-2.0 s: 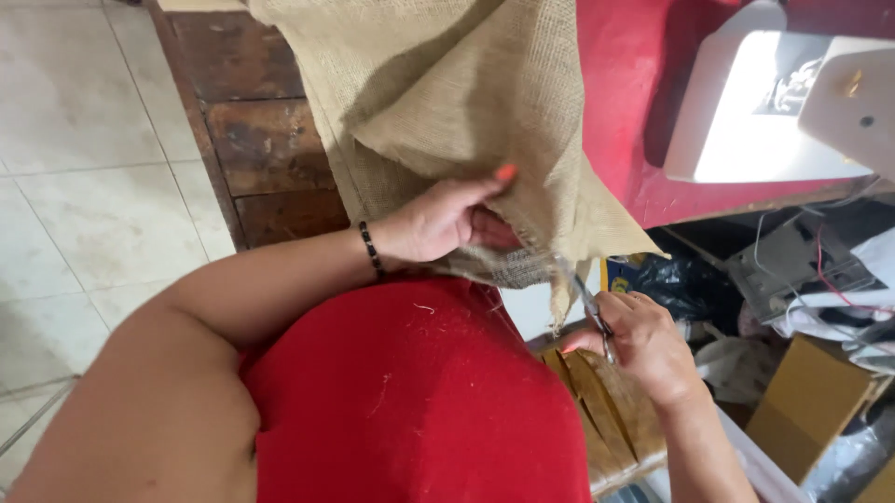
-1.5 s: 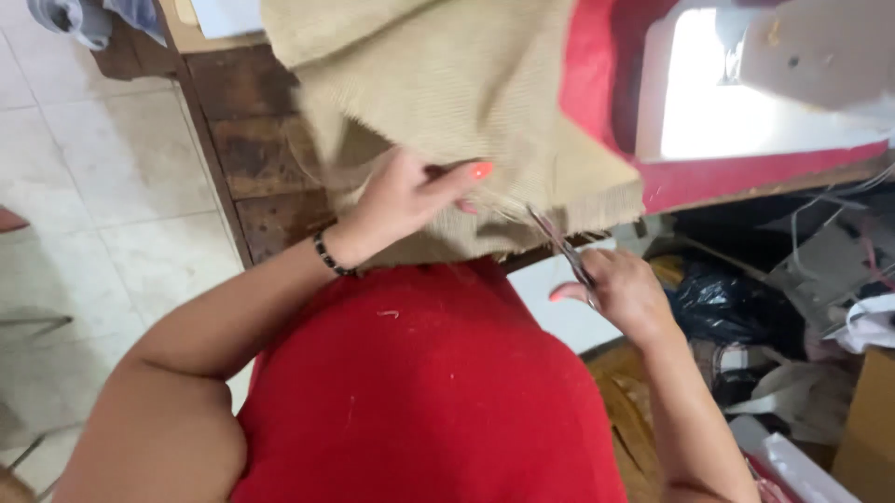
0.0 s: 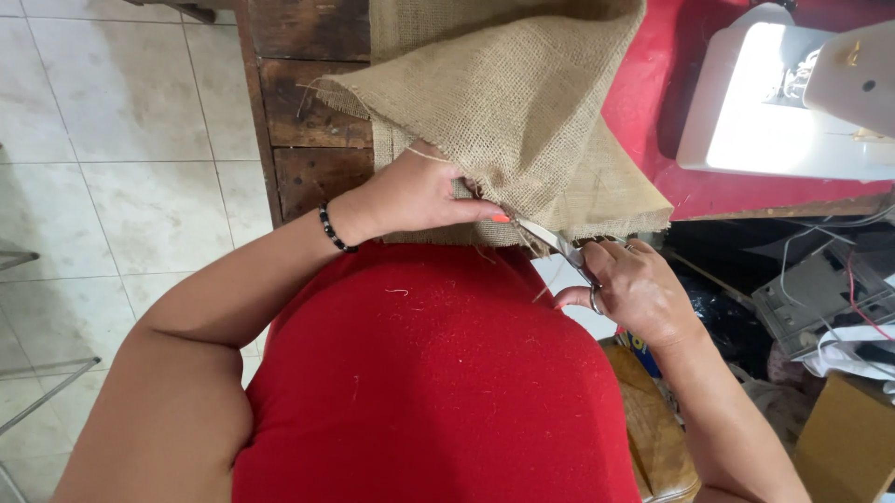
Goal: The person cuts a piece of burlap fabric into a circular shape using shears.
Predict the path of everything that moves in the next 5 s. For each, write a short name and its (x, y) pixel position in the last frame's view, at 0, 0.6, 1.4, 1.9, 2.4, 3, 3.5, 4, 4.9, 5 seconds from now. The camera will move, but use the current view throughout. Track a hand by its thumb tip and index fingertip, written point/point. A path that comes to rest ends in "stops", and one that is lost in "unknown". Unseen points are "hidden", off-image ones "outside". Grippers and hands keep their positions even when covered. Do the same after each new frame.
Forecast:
metal shears: (569, 251) (573, 255) (569, 239) (571, 238) (568, 231) (571, 231) (572, 223) (616, 192) outside (789, 22)
round burlap piece: hidden hidden hidden hidden hidden hidden hidden (511, 170) (675, 129) (600, 102)
large burlap sheet: (503, 105) (506, 109) (512, 97) (510, 100) (509, 97) (510, 95) (511, 82) (567, 39) outside outside
left hand: (492, 212)/(447, 210) (504, 227)/(462, 219) (510, 228)/(461, 213) (518, 228)/(467, 220) (501, 230)/(445, 206) (520, 221)/(465, 197) (515, 229)/(475, 196) (484, 186)/(501, 160) (545, 109)/(518, 119) (508, 109)/(497, 104)
right hand: (560, 306)/(596, 274) (568, 308)/(606, 280) (566, 295)/(605, 270) (562, 286)/(603, 260) (567, 274)/(609, 253) (561, 266)/(606, 248) (560, 268)/(601, 237) (559, 278)/(583, 216) (812, 59)/(879, 19) unknown

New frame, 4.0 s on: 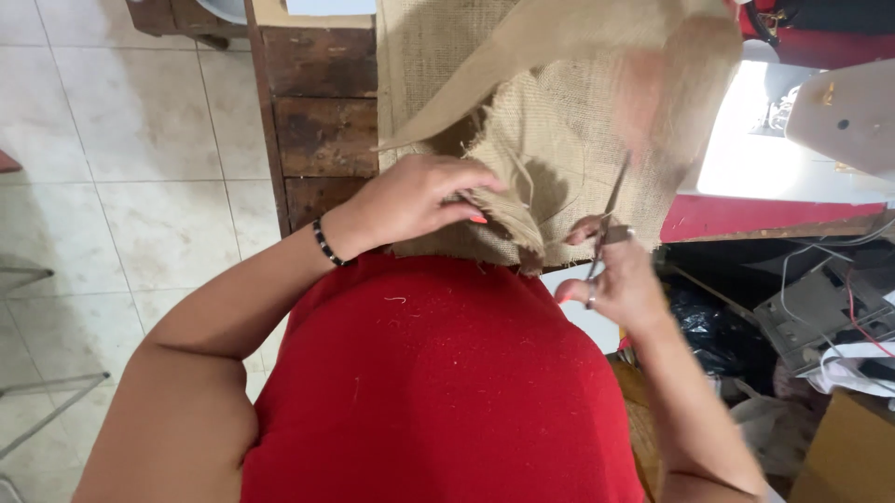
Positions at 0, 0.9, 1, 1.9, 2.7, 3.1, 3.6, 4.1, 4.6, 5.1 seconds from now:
metal shears: (607, 221) (779, 50) (756, 74) (655, 185) (619, 232) (601, 256) (614, 226) (683, 265) (709, 376) (800, 488)
round burlap piece: (506, 203) (636, 160) (582, 133) (574, 131) (667, 242) (500, 186) (504, 185) (543, 207) (596, 284) (738, 367)
large burlap sheet: (559, 77) (461, 35) stops
left hand: (481, 217)/(496, 194) (538, 147)/(513, 155) (504, 143)/(494, 138) (546, 99)/(520, 119) (512, 256)/(543, 276) (413, 207)/(413, 207) (498, 139)/(448, 129) (430, 214)/(439, 170) (536, 238)/(542, 202) (504, 161)/(508, 178)
right hand: (554, 302)/(576, 242) (779, 108)/(834, 75) unknown

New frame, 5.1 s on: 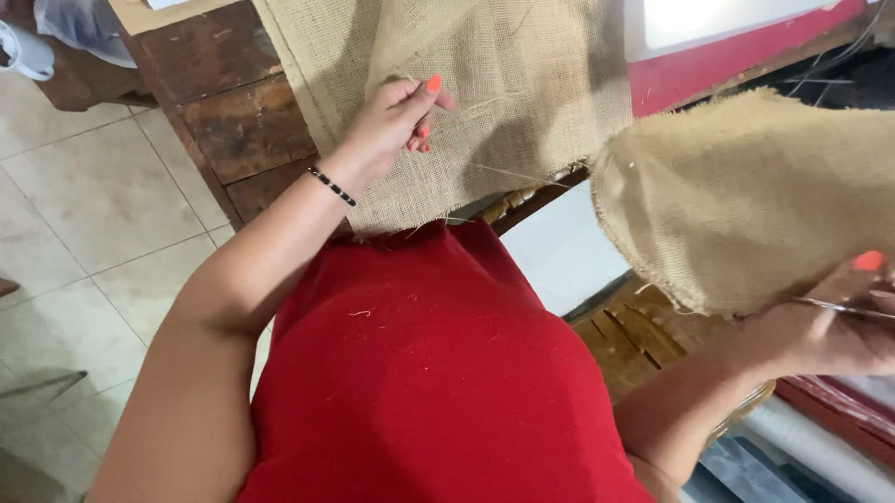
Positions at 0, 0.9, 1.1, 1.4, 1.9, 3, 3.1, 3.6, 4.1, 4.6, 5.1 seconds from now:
metal shears: (860, 310) (641, 212) (661, 191) (575, 251) (473, 218) (850, 242) (866, 294) (615, 227) (478, 206) (462, 185) (463, 184)
round burlap piece: (748, 203) (563, 144) (566, 147) (582, 134) (582, 134) (654, 153) (689, 128) (341, 170) (357, 167) (351, 160) (348, 161)
large burlap sheet: (482, 98) (433, 114) (466, 73) (463, 75) (455, 73) (501, 106) stops
left hand: (436, 85)/(448, 103) (376, 69)/(317, 98) (471, 158)/(455, 150) (468, 163)/(461, 160) (458, 169)/(460, 165) (501, 167)/(504, 138) (492, 145)/(492, 103) (439, 197)/(447, 180) (417, 119)/(430, 123) (411, 109)/(430, 112) (423, 149)/(430, 112)
right hand: (868, 261)/(863, 289) (622, 193)/(635, 212) (623, 195)/(637, 205) (548, 267)/(554, 265) (462, 258)/(464, 261) (742, 181)/(782, 224) (771, 207)/(793, 247) (554, 310)/(567, 243) (458, 257)/(483, 219) (446, 233)/(473, 206) (451, 237)/(476, 222)

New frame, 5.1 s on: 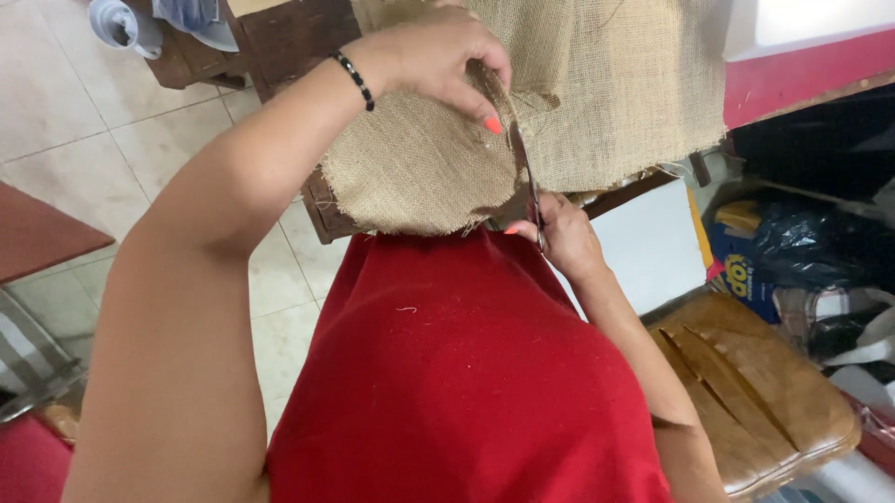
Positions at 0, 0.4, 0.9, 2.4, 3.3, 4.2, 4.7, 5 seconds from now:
metal shears: (529, 176) (527, 171) (528, 171) (676, 57) (705, 79) (525, 211) (521, 200) (516, 209)
round burlap piece: (420, 144) (421, 144) (425, 148) (508, 112) (419, 165) (425, 114) (423, 122) (423, 126)
left hand: (496, 135)/(505, 98) (501, 124)/(504, 111) (501, 127)/(502, 110) (414, 94)/(411, 63) (505, 78)/(509, 79) (492, 200)/(482, 197) (489, 212)/(483, 216) (486, 220)/(479, 221)
right hand: (510, 230)/(537, 217) (509, 233)/(529, 217) (513, 229)/(540, 214) (624, 48)/(643, 46) (549, 163)/(605, 138) (497, 251)/(503, 249) (490, 238)/(501, 244) (483, 243)/(489, 252)

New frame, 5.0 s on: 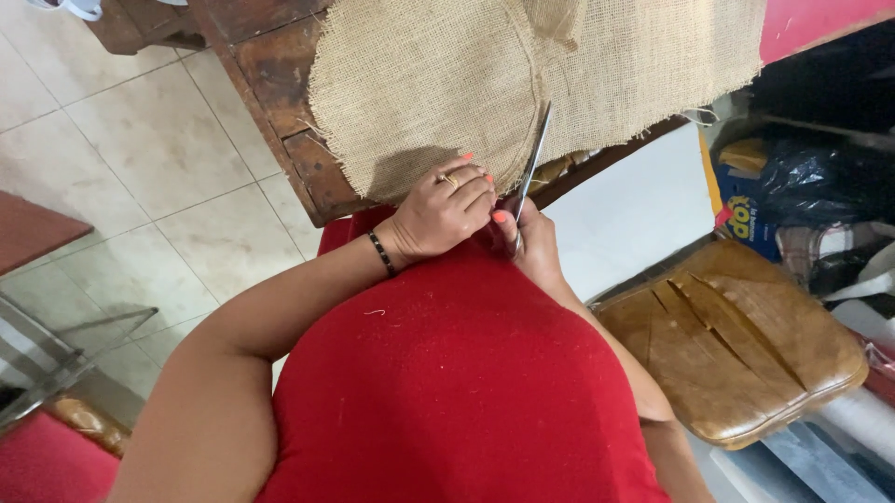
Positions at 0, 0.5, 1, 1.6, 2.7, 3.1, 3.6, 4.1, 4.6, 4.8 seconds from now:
metal shears: (529, 172) (533, 165) (551, 171) (556, 142) (593, 199) (555, 224) (541, 218) stops
round burlap piece: (422, 84) (424, 91) (415, 94) (417, 114) (431, 123) (433, 129) (424, 132) (431, 130) stops
large burlap sheet: (643, 63) (643, 63) (643, 63) (643, 63) (636, 44) (639, 40) (626, 37) (634, 45) stops
left hand: (500, 189)/(491, 190) (490, 202)/(483, 203) (477, 208)/(472, 207) (445, 220)/(438, 223) (493, 204)/(480, 185) (501, 197)/(491, 190) (497, 196)/(493, 198) (494, 198)/(495, 198) stops
right hand: (494, 212)/(500, 220) (500, 209)/(511, 213) (515, 210)/(519, 208) (501, 166)/(519, 172) (574, 247)/(576, 230) (553, 259)/(570, 258) (536, 248)/(552, 248) stops

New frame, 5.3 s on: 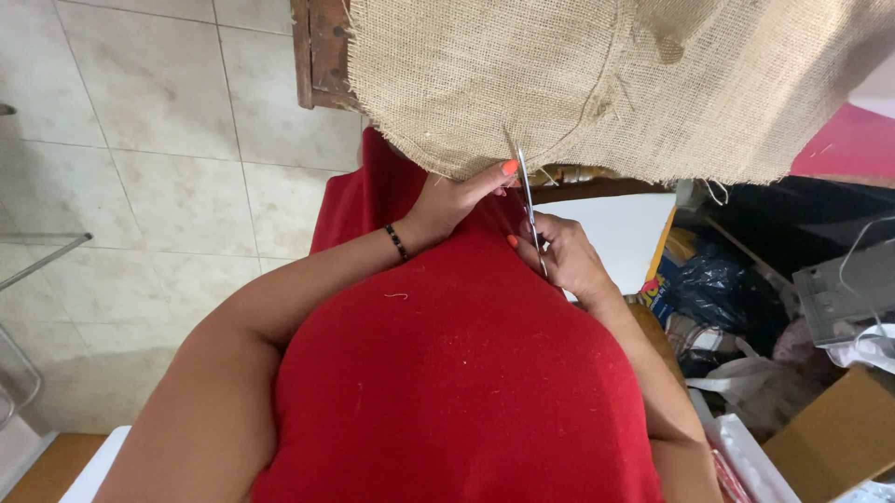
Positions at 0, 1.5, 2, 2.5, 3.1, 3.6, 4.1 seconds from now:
metal shears: (531, 217) (528, 217) (525, 211) (522, 206) stops
left hand: (510, 169)/(509, 170) (504, 175)/(505, 176) (505, 177)/(502, 179) (503, 176)/(500, 179) (501, 191)/(500, 182) (504, 182)/(500, 164) (508, 177)/(506, 160)
right hand: (511, 243)/(525, 251) (511, 242)/(521, 251) (509, 239)/(520, 246) (509, 238)/(519, 242) (508, 237)/(517, 241) (505, 231)/(516, 234) (506, 234)/(517, 232)

